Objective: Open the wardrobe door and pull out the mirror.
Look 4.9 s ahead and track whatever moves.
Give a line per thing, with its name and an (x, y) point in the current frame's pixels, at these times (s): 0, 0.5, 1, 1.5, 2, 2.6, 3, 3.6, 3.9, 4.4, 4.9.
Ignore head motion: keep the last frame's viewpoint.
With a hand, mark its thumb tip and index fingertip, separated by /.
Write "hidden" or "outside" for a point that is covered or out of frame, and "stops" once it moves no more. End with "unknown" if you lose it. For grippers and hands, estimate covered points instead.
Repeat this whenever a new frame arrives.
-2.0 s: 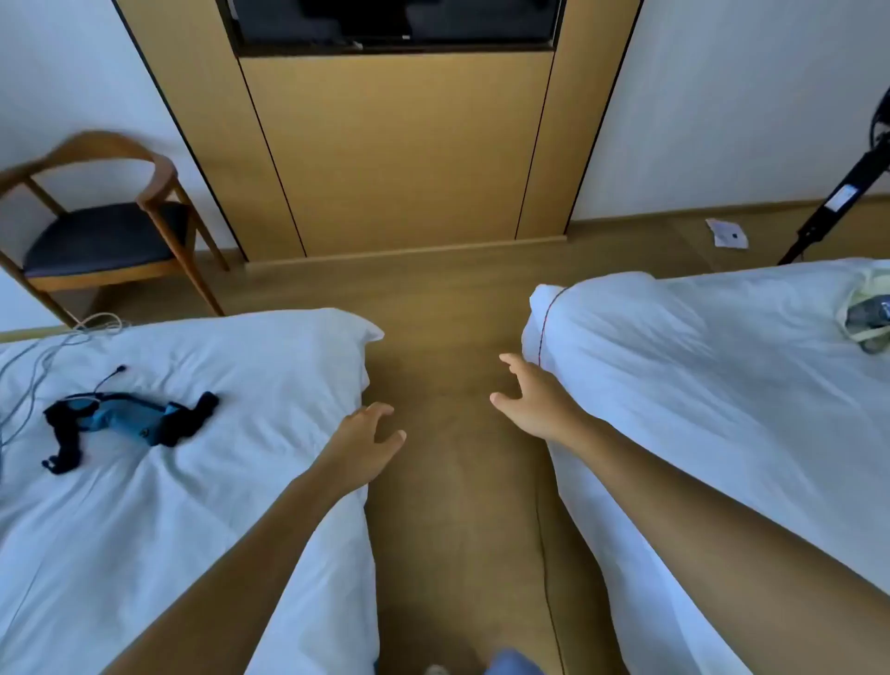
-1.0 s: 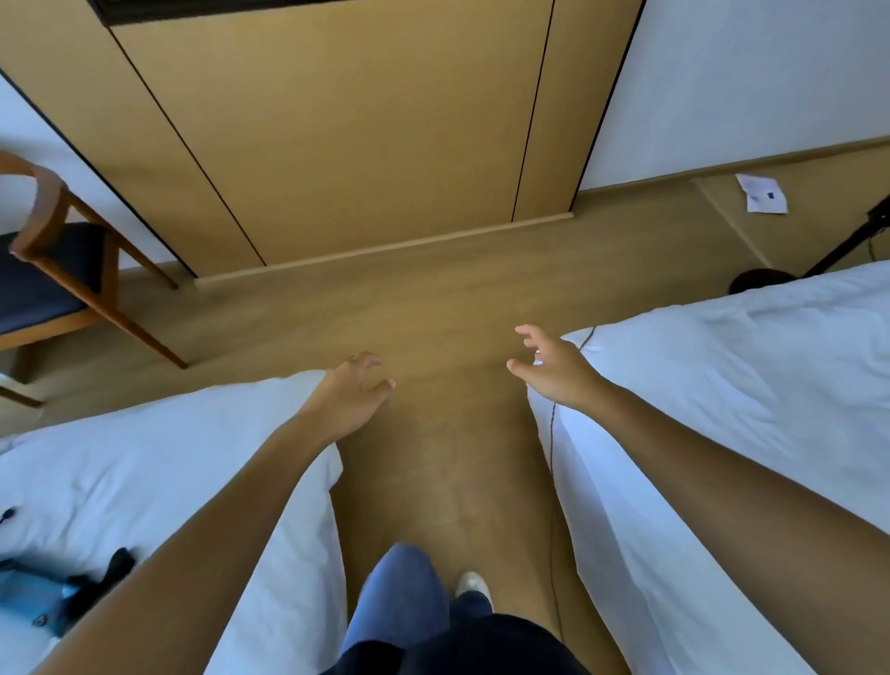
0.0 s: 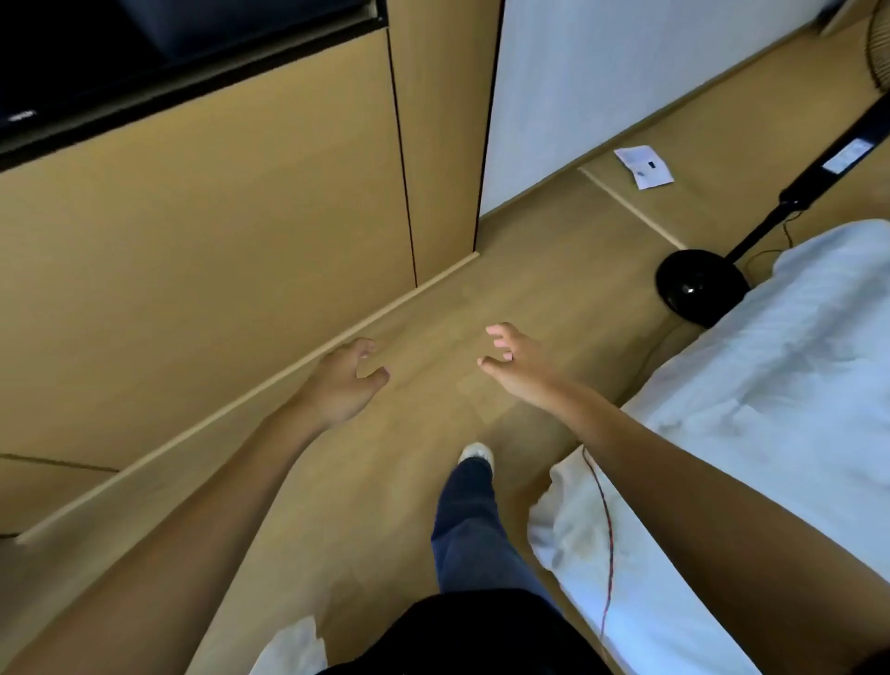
left hand: (387, 367)/(377, 345) (531, 159)/(524, 153) (592, 38)/(586, 40) outside outside outside outside outside outside outside outside
right hand: (478, 357)/(486, 327) (597, 178)/(606, 167) (643, 65)/(655, 66) (697, 19)/(706, 22) outside outside outside outside outside outside outside

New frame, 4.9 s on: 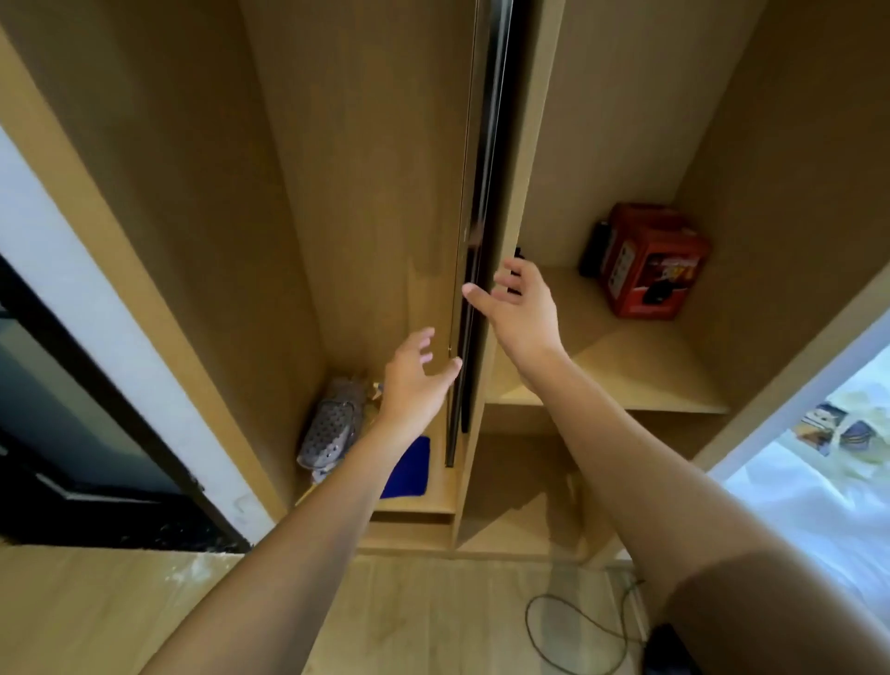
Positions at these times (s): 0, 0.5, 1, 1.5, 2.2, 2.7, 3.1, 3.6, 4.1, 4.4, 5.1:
full-length framed mirror: (478, 223) (480, 193) (482, 192) (475, 219) (498, 249) (522, 263) (522, 251) (550, 223) (562, 216) (556, 190) (538, 175)
left hand: (458, 357)/(433, 324) (484, 311)/(457, 300) (481, 317)/(468, 320) (480, 357)/(462, 359) (493, 417)/(471, 420) (507, 442)/(486, 449) (541, 438)/(519, 439) (605, 413)/(593, 419) (630, 379)/(620, 387) (633, 362)/(621, 366) (594, 335)/(589, 321)
right hand: (468, 280)/(504, 255) (458, 207)/(479, 185) (470, 226)/(472, 222) (467, 262)/(469, 262) (476, 317)/(485, 316) (493, 345)/(503, 347) (528, 340)/(538, 327) (617, 324)/(623, 332) (646, 298)/(656, 303) (650, 282)/(663, 290) (651, 264)/(661, 236)

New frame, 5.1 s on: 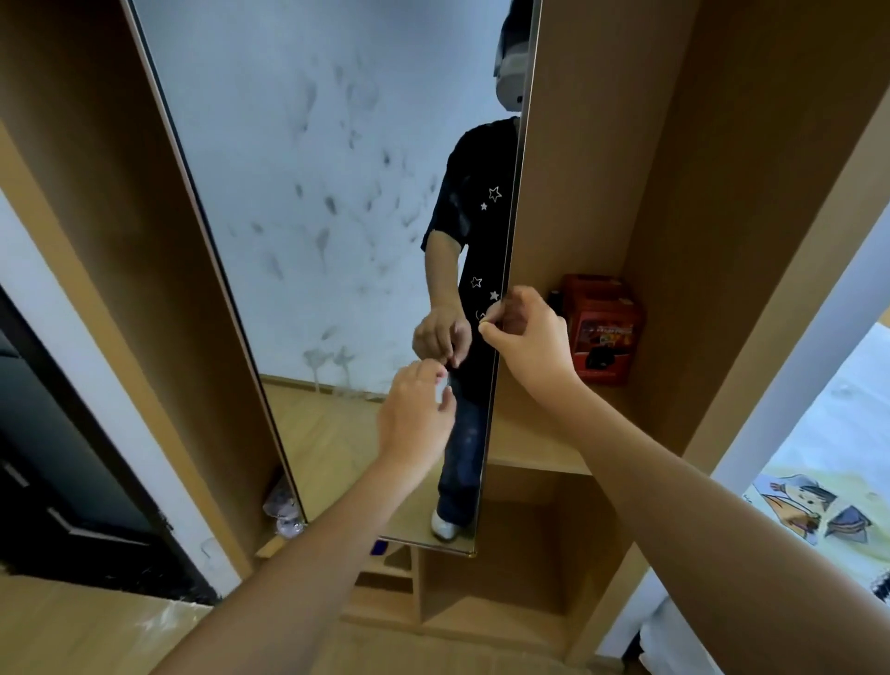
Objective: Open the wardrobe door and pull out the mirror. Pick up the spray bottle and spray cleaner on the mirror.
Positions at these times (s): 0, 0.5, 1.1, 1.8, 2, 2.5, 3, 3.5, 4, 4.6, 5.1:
full-length framed mirror: (364, 250) (418, 238) (454, 245) (448, 248) (447, 248) (446, 250) (522, 502) stops
left hand: (448, 384)/(446, 372) (295, 357)/(281, 314) (323, 353)/(308, 290) (349, 340)/(327, 276) (353, 332)/(331, 271) (349, 335)/(331, 274) (239, 409)/(216, 361) (157, 501)/(154, 457) (227, 467)/(228, 442) (260, 463)/(268, 439) (324, 481)/(326, 460)
right hand: (485, 322)/(496, 299) (432, 344)/(456, 299) (404, 359)/(428, 289) (415, 344)/(435, 275) (418, 338)/(437, 271) (416, 336)/(435, 269) (303, 394)/(322, 341) (192, 475)/(226, 433) (243, 443)/(268, 419) (283, 433)/(309, 424) (333, 456)/(357, 451)

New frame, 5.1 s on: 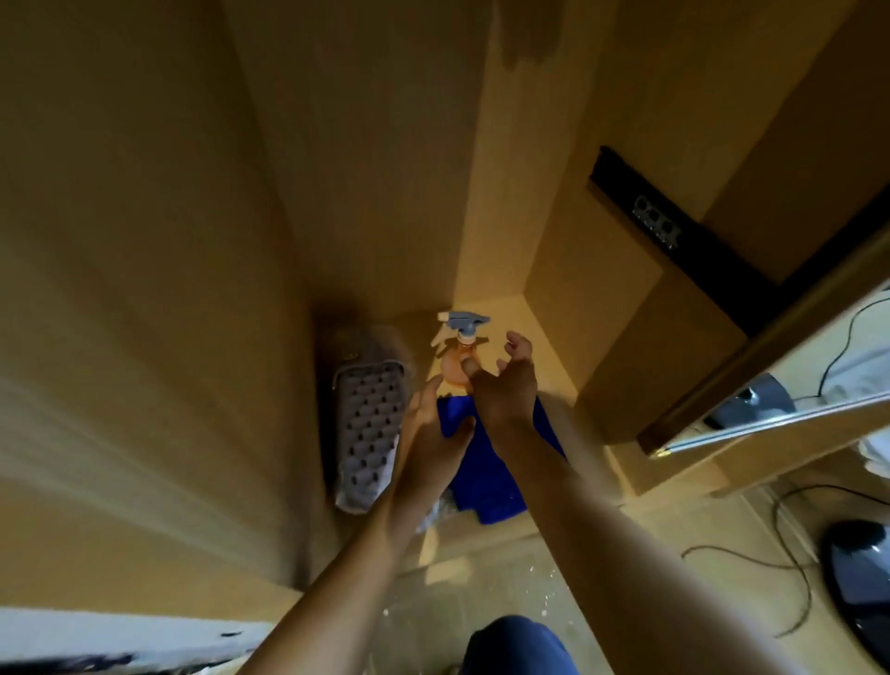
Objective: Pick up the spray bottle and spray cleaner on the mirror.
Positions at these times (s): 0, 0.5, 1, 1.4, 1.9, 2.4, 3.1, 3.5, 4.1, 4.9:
orange spray bottle: (462, 352) (461, 355) (463, 345) (473, 349) (473, 385) (551, 348) hidden hidden hidden hidden
left hand: (475, 413)/(449, 370) (470, 391)/(449, 364) (480, 382)/(455, 349) (487, 388)/(461, 352) (518, 450)/(471, 402) (568, 438)/(547, 414) unknown
right hand: (466, 356)/(505, 333) (472, 352)/(493, 334) (447, 357)/(452, 343) (457, 359)/(461, 349) (449, 402)/(457, 397) (449, 394)/(501, 402) unknown

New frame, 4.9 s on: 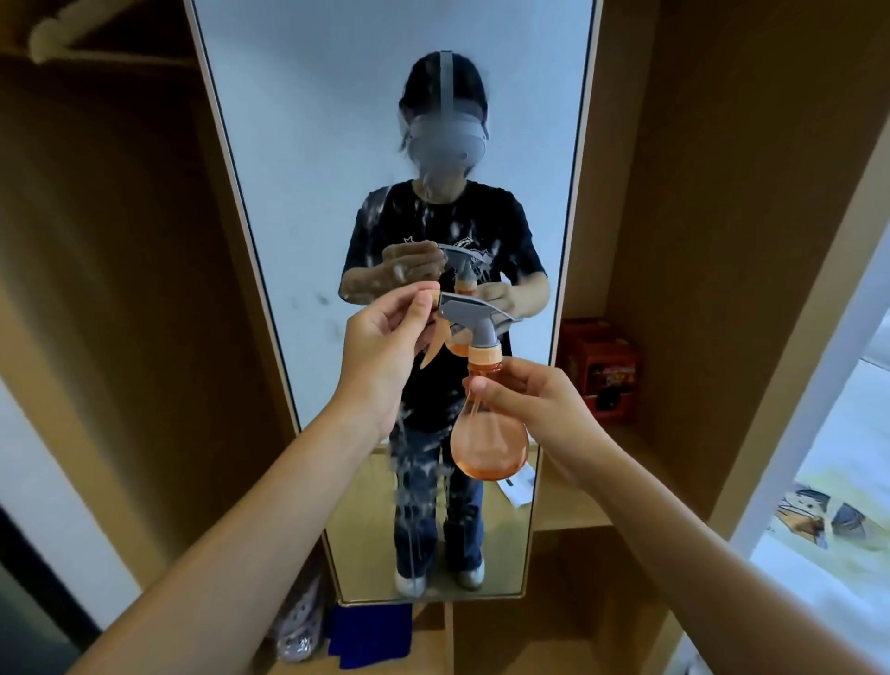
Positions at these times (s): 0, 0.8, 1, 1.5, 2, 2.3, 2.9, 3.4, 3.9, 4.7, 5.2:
orange spray bottle: (485, 390) (467, 369) (486, 320) (505, 229) (519, 138) (542, 103) (552, 110) (474, 120) (403, 116) (282, 142) (285, 238)
left hand: (426, 298)/(440, 288) (390, 285)/(398, 283) (474, 381)/(452, 322) (550, 342)/(519, 256) (550, 258)/(547, 203) (567, 216)/(564, 170) (583, 210)/(567, 157) (512, 217)/(501, 141) (447, 220)/(431, 164) (313, 236)/(306, 181) (307, 326)/(302, 259)
right hand: (474, 384)/(467, 375) (452, 359)/(455, 348) (461, 307)/(473, 302) (461, 218)/(504, 199) (449, 63)/(466, 71) (483, 7)/(493, 33) (508, 10)/(512, 35) outside/(432, 52) (349, 27)/(371, 32) (201, 27)/(233, 71) (229, 115)/(242, 166)

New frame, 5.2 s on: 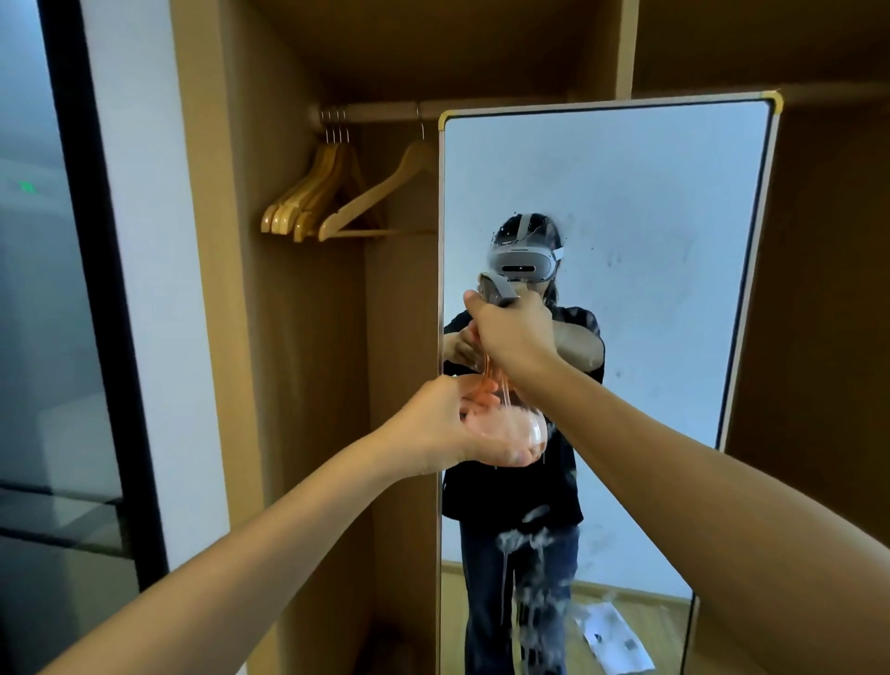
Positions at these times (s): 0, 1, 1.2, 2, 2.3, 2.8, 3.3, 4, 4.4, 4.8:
orange spray bottle: (505, 379) (578, 402) (596, 403) (678, 403) (712, 404) (751, 411) (796, 417) (763, 486) (757, 517) (707, 507)
left hand: (531, 457)/(512, 395) (616, 491)/(584, 423) (632, 490)/(602, 423) (718, 495)/(689, 425) (754, 496)/(724, 422) (789, 508)/(765, 439) (850, 522)/(792, 442) (824, 597)/(766, 515) (815, 632)/(768, 548) (755, 617)/(734, 544)
right hand: (473, 287)/(472, 321) (553, 303)/(553, 334) (566, 317)/(566, 335) (638, 311)/(632, 328) (675, 323)/(662, 331) (711, 317)/(702, 343) (757, 309)/(754, 336) (715, 389)/(709, 407) (707, 408)/(708, 441) (659, 408)/(655, 428)

